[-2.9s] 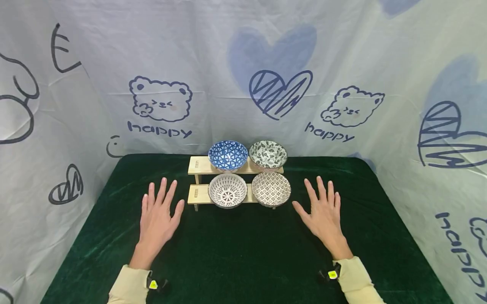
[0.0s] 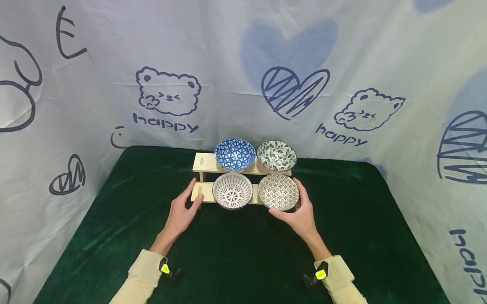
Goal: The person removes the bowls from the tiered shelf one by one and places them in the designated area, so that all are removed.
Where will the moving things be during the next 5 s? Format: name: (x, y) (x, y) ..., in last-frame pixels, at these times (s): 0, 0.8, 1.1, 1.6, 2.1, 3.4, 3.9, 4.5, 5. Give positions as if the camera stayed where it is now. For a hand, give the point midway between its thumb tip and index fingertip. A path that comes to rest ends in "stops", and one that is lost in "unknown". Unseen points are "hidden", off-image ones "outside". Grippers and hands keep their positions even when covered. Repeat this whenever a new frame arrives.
beige lattice-patterned bowl: (279, 193) (287, 192) (296, 191) (307, 188) (314, 181) (312, 176) stops
right hand: (279, 190) (288, 191) (296, 190) (307, 187) (313, 180) (314, 179) (317, 187) (298, 194) (273, 195)

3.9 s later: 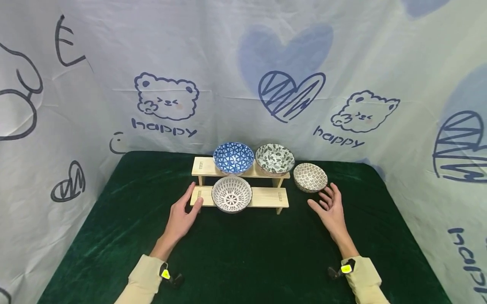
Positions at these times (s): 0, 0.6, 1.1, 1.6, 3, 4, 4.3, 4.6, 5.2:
white bowl with dark radial pattern: (231, 194) (231, 194) (231, 194) (231, 194) (232, 194) (245, 196) (258, 196) (271, 196) (299, 194)
right hand: (315, 189) (296, 196) (271, 197) (252, 196) (234, 190) (248, 192) (259, 193) (272, 193) (297, 193)

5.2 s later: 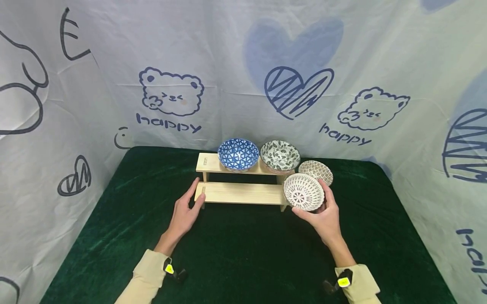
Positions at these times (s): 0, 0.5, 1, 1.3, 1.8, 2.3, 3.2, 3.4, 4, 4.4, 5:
white bowl with dark radial pattern: (304, 193) (326, 182) (340, 174) (349, 170) (355, 176) (353, 182) stops
right hand: (302, 191) (324, 181) (336, 173) (345, 170) (352, 175) (348, 181) (351, 177) (350, 171) (316, 170) (296, 167) (283, 157)

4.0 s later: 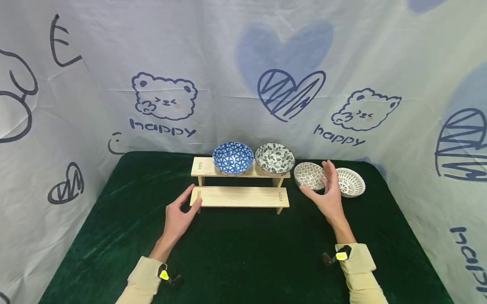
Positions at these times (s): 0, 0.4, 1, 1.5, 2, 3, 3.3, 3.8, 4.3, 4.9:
green leaf-patterned bowl: (275, 159) (275, 159) (275, 159) (275, 158) (275, 159) (300, 174) (314, 184) (320, 208) (318, 213) (317, 214)
right hand: (311, 172) (291, 169) (278, 159) (278, 159) (277, 160) (300, 175) (313, 186) (319, 207) (316, 211) (321, 198)

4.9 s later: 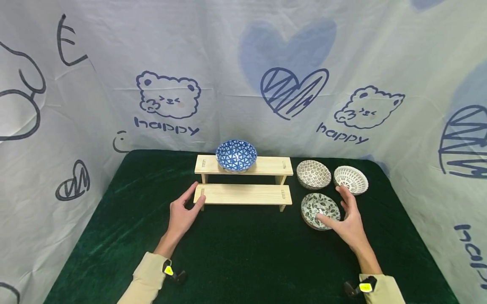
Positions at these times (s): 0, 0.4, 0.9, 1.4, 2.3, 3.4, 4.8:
blue floral-patterned bowl: (236, 155) (236, 155) (236, 155) (236, 155) (236, 156) (258, 165) (299, 175)
right hand: (324, 196) (308, 182) (268, 164) (246, 157) (240, 156) (259, 164) (298, 174)

